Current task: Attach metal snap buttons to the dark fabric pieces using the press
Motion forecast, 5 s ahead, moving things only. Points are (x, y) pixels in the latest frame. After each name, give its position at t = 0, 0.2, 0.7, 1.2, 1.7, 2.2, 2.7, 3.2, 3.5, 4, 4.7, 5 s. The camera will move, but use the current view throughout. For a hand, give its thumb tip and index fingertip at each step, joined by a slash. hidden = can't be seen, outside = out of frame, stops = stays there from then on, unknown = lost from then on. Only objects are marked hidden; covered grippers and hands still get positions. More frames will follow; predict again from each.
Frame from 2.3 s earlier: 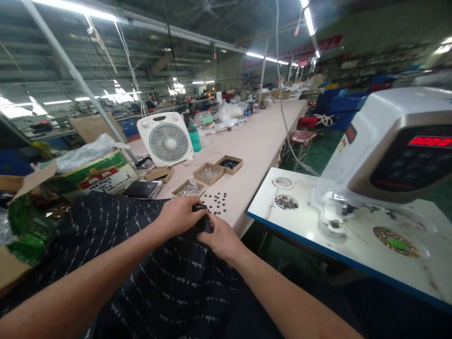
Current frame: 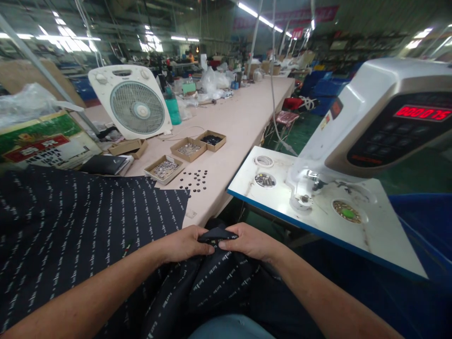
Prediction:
dark fabric piece with white lettering: (208, 281) (211, 276) (210, 267) (215, 269) (222, 252) (233, 245) (233, 246) (234, 246) (235, 246) (236, 245) (239, 243) (242, 243)
left hand: (214, 253)/(218, 252) (217, 251)/(219, 251) (218, 237)/(220, 239) (220, 245)/(221, 246) (221, 243)/(215, 247) (217, 249)/(214, 251) (218, 249)/(215, 251) (219, 250)/(216, 252) (220, 251)/(218, 252) (220, 251)/(219, 252) stops
right hand: (220, 247)/(221, 250) (221, 244)/(221, 247) (223, 242)/(225, 242) (225, 241)/(228, 244) (224, 213)/(221, 209) (206, 186)/(206, 189) (207, 188)/(206, 189) (206, 188)/(205, 190) (205, 187)/(205, 190) (205, 187)/(206, 188) (206, 188)/(204, 191) (207, 190)/(206, 192)

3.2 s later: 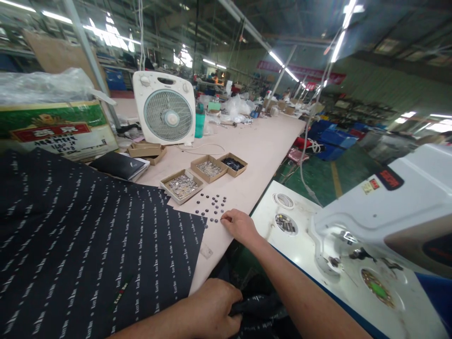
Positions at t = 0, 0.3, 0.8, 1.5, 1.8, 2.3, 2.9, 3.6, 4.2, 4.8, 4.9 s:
dark fabric piece with white lettering: (258, 316) (258, 315) (258, 314) (262, 312) (266, 313) (266, 313) (269, 324) outside outside outside outside
small dark metal snap button: hidden hidden hidden hidden hidden (221, 216) (223, 223) outside outside outside outside
left hand: (237, 318)/(232, 318) (238, 318)/(234, 317) (237, 318)/(234, 318) (237, 319)/(237, 319) (237, 320)/(236, 321) (238, 319)/(237, 318) (237, 319)/(236, 318) outside outside outside outside
right hand: (224, 220)/(222, 222) (224, 220)/(222, 222) (223, 219)/(223, 219) (224, 221)/(222, 223) (226, 224)/(224, 226) (228, 225)/(224, 227) (224, 228)/(223, 228) outside outside outside outside

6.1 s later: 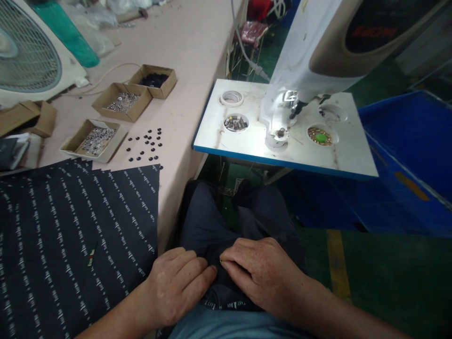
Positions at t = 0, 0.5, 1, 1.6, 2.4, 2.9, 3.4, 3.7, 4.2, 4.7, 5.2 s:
dark fabric piece with white lettering: (223, 295) (222, 294) (222, 279) (214, 254) (215, 251) (218, 249) (221, 234) (226, 234) (215, 241) (205, 249) (199, 247)
stack of dark printed fabric pieces: (79, 243) (79, 243) (79, 243) (79, 243) (79, 243) (79, 243) (79, 243) (79, 243) (36, 247) outside outside
left hand: (208, 276)/(216, 271) (205, 277)/(217, 270) (205, 271)/(224, 264) (217, 256)/(209, 264) (219, 258)/(208, 259) (222, 253)/(212, 251) (225, 242)/(215, 243) (219, 245)/(207, 246) (224, 218)/(223, 198) (209, 226)/(213, 216) (206, 227)/(211, 224)
right hand: (225, 262)/(223, 268) (226, 265)/(221, 272) (229, 258)/(225, 273) (233, 253)/(233, 260) (229, 253)/(232, 255) (230, 248)/(234, 250) (231, 237)/(234, 237) (211, 221)/(203, 205) (108, 268)/(103, 229) (119, 200)/(118, 185) (206, 204)/(203, 209)

